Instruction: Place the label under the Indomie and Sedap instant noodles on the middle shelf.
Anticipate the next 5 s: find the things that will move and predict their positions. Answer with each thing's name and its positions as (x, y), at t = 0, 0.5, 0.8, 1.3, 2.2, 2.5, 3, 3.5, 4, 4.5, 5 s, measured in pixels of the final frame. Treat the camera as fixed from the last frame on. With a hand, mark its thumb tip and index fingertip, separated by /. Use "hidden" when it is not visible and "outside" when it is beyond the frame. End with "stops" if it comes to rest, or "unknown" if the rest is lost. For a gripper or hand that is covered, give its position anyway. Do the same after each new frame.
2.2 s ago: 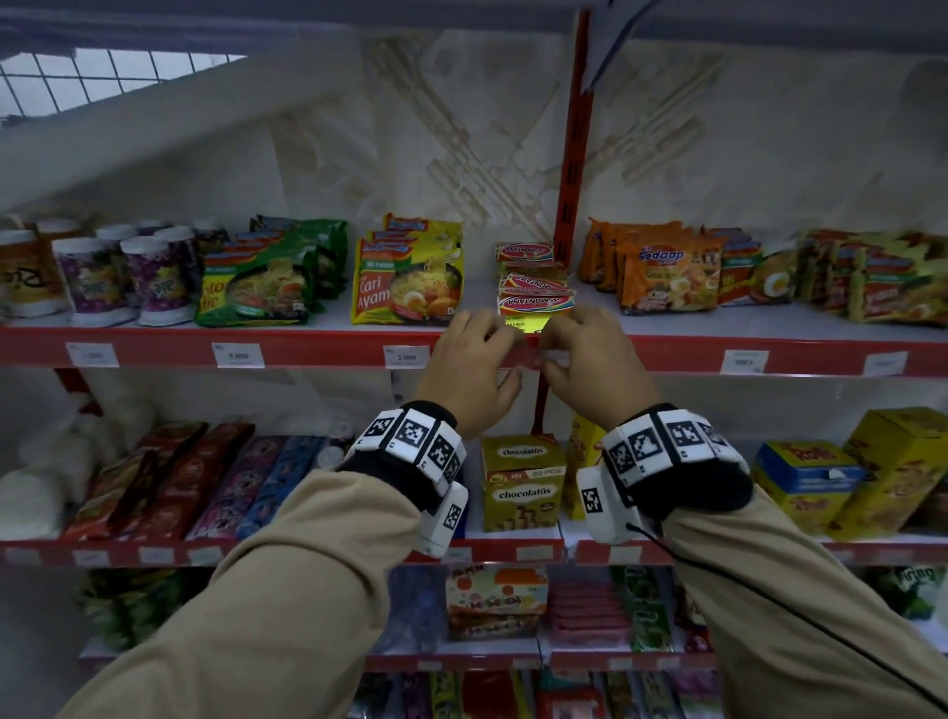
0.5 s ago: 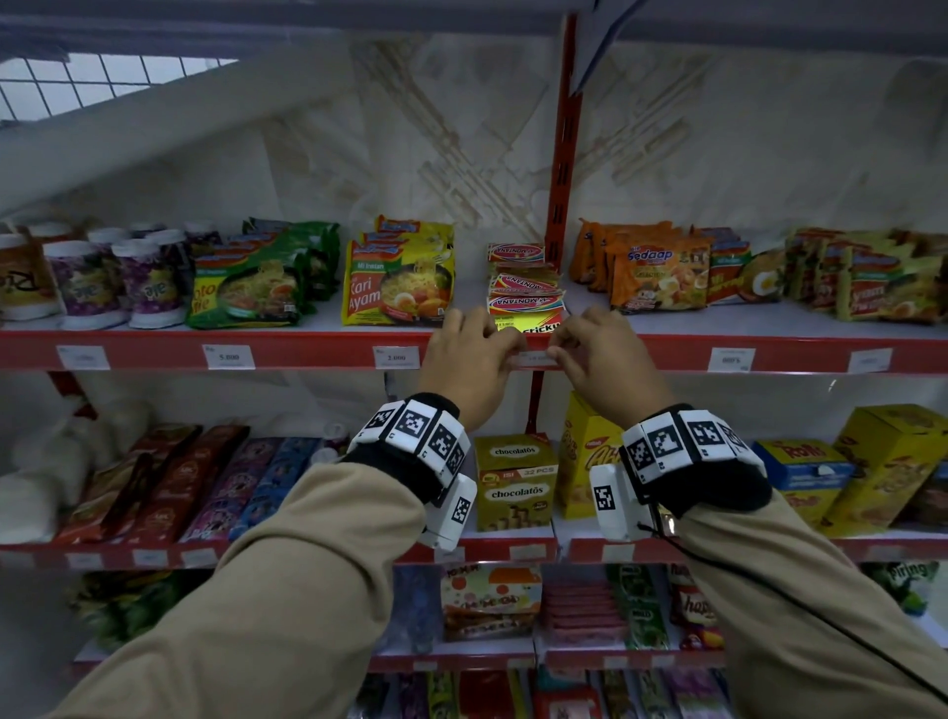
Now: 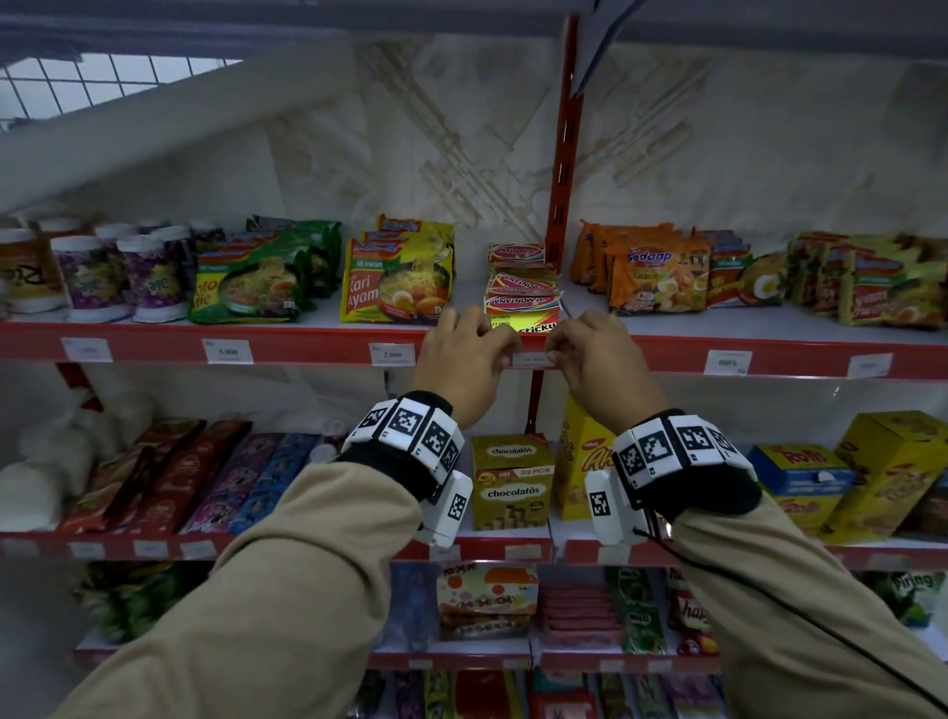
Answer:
small white price label: (726, 362) (726, 362) (726, 362) (726, 362) (726, 362) (726, 362) (726, 362) (741, 346) (758, 328) (742, 329) (719, 353)
left hand: (504, 352)/(510, 341) (502, 368)/(503, 340) (510, 376)/(502, 343) (548, 384)/(534, 338) (628, 386)/(606, 352) (632, 392)/(614, 338) (702, 383)/(694, 346) (699, 360)/(695, 352) (737, 336)/(704, 328) (714, 352)/(700, 339) (700, 350)/(690, 340)
right hand: (553, 353)/(551, 348) (572, 359)/(561, 346) (577, 368)/(576, 342) (612, 380)/(614, 364) (667, 370)/(661, 341) (682, 369)/(692, 342) (728, 364)/(729, 342) (726, 359)/(723, 349) (751, 333)/(764, 313) (765, 318)/(756, 317) (731, 340)/(723, 339)

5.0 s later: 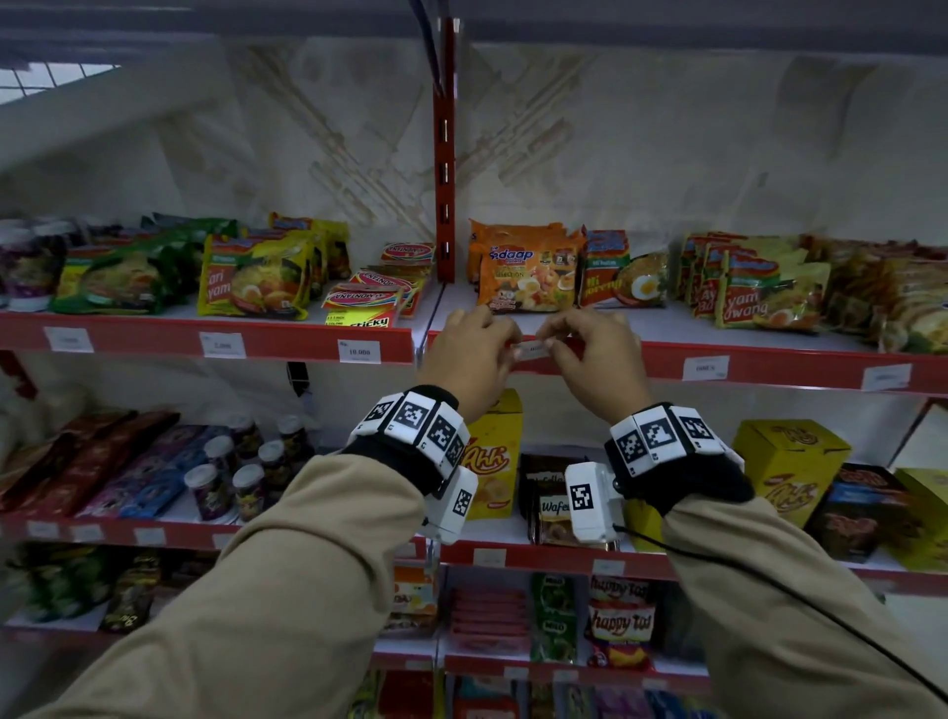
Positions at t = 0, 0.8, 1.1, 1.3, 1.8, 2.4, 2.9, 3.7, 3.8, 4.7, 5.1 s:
small white price label: (705, 366) (705, 366) (705, 366) (705, 366) (705, 366) (705, 366) (695, 362) (694, 344) (697, 329) (669, 353) (670, 365)
left hand: (516, 347)/(515, 338) (515, 347)/(509, 346) (514, 347)/(510, 343) (512, 348)/(510, 341) (545, 348)/(528, 327) (671, 368)/(662, 345) (669, 365)/(662, 355) (678, 352)/(660, 347) (678, 358)/(663, 350) (656, 352)/(647, 345) (657, 353)/(641, 352)
right hand: (547, 337)/(540, 336) (557, 354)/(556, 351) (559, 354)/(558, 350) (559, 356)/(562, 348) (621, 370)/(637, 348) (715, 368)/(707, 353) (701, 359)/(705, 354) (712, 338)/(709, 337) (717, 328)/(715, 327) (688, 348)/(679, 346) (691, 362)/(680, 352)

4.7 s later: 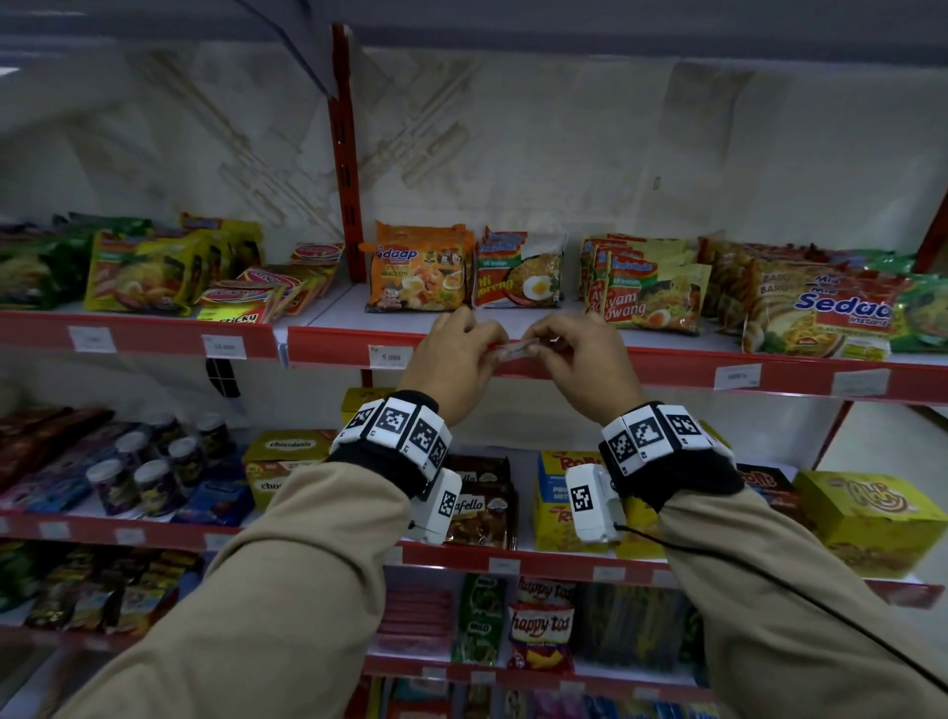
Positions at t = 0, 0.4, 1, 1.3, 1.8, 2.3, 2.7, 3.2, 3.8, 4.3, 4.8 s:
small white price label: (736, 377) (736, 377) (736, 377) (736, 377) (736, 377) (738, 377) (739, 377) (741, 359) (744, 334) (716, 363) (723, 366)
left hand: (502, 349)/(499, 342) (504, 350)/(496, 349) (502, 350)/(493, 351) (500, 350)/(494, 345) (506, 351)/(498, 343) (676, 392)/(677, 346) (699, 385)/(692, 359) (698, 371)/(692, 362) (715, 348)/(692, 347) (707, 358)/(687, 361) (706, 359)/(687, 362)
right hand: (531, 345)/(524, 343) (541, 359)/(535, 349) (542, 359)/(539, 356) (544, 363)/(545, 354) (604, 374)/(614, 354) (716, 379)/(733, 360) (726, 384)/(739, 360) (733, 377)/(732, 367) (747, 343)/(752, 317) (728, 356)/(729, 356) (730, 354)/(733, 350)

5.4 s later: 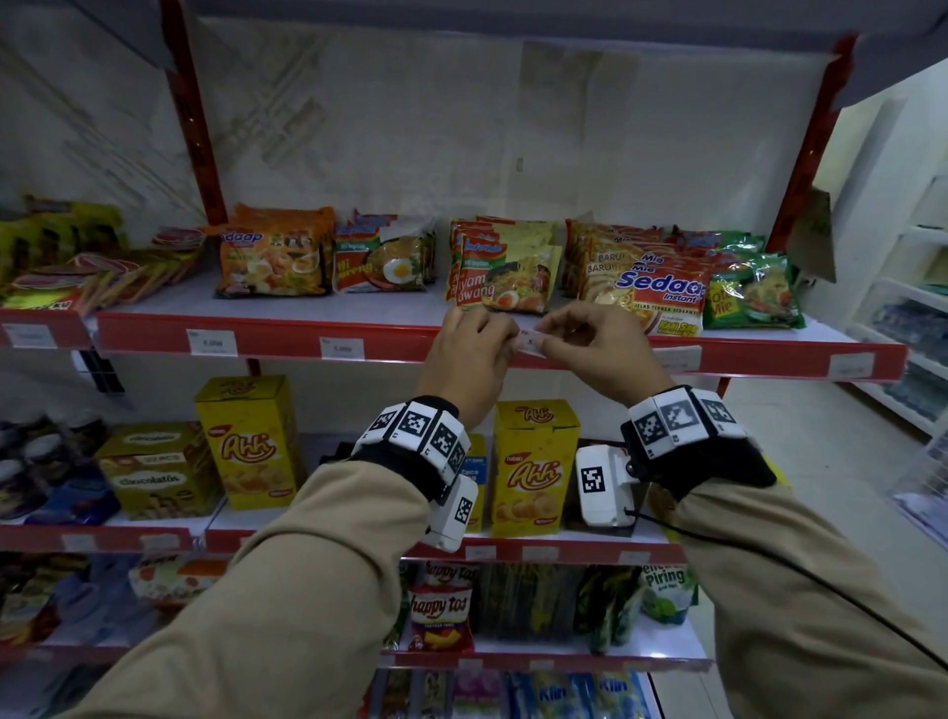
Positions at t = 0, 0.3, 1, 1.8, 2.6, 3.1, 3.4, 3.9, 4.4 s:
small white price label: (529, 341) (523, 320) (516, 352) stops
small white price label: (678, 357) (678, 357) (678, 357) (678, 357) (678, 357) (678, 357) (663, 361) (670, 334) (656, 336)
left hand: (513, 337)/(506, 337) (508, 342)/(500, 323) (497, 338)/(491, 336) (488, 340)/(485, 339) (581, 336)/(578, 320) (632, 361)/(622, 340) (632, 360)/(626, 342) (647, 350)/(630, 346) (645, 333)/(627, 340)
right hand: (539, 335)/(540, 333) (545, 313)/(541, 314) (533, 350)/(532, 340) (534, 355)/(533, 343) (626, 354)/(629, 342) (671, 361)/(667, 340) (676, 360)/(672, 349) (680, 329)/(675, 316) (679, 331)/(685, 324)

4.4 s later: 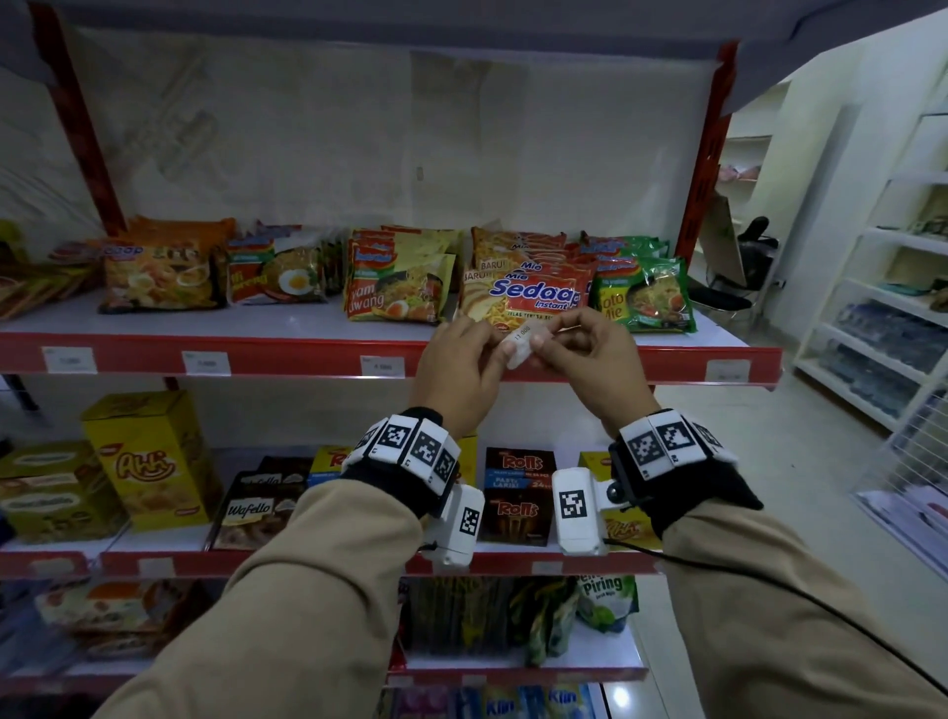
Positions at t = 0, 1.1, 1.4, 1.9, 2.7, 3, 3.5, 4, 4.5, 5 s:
small white price label: (518, 344) (525, 347) (523, 338) (522, 364) stops
left hand: (508, 341)/(496, 349) (504, 350)/(496, 330) (502, 355)/(498, 318) (502, 355)/(494, 353) (501, 354)/(491, 353) (498, 355)/(490, 352) (495, 358)/(486, 345) (624, 373)/(628, 341) (677, 371)/(673, 348) (689, 380)/(684, 359)
right hand: (539, 339)/(547, 331) (547, 336)/(539, 334) (546, 335)/(540, 333) (542, 363)/(544, 353) (542, 366)/(545, 358) (542, 366)/(547, 359) (576, 374)/(583, 352) (666, 378)/(682, 352) (714, 379)/(722, 355) (723, 366)/(719, 361)

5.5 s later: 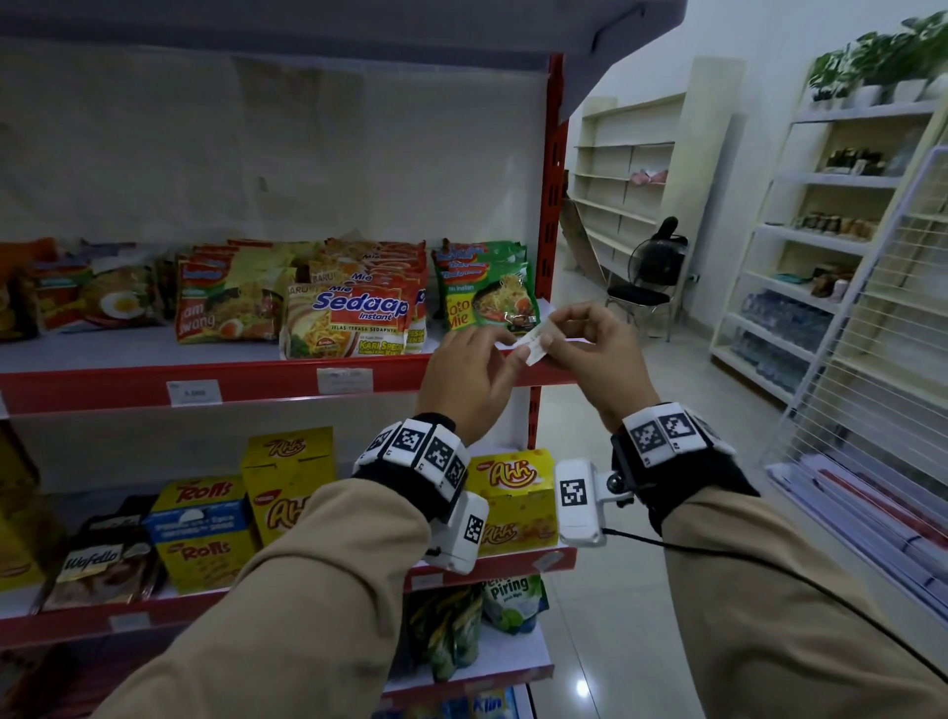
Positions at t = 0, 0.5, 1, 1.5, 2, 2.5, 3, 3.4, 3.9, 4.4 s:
small white price label: (532, 342) (532, 338) (525, 373) (526, 351) (520, 373) stops
left hand: (520, 348)/(510, 343) (506, 363)/(497, 353) (502, 365)/(500, 357) (506, 366)/(504, 342) (503, 367)/(498, 361) (502, 366)/(495, 365) (476, 365)/(483, 365) (354, 373)/(363, 357) (292, 387)/(307, 361) (293, 390)/(306, 361)
right hand: (546, 336)/(553, 324) (553, 334)/(545, 329) (547, 361)/(538, 357) (545, 346)/(539, 344) (543, 369)/(537, 362) (541, 369)/(534, 363) (521, 370)/(517, 353) (412, 383)/(419, 364) (368, 387)/(362, 366) (365, 387)/(358, 361)

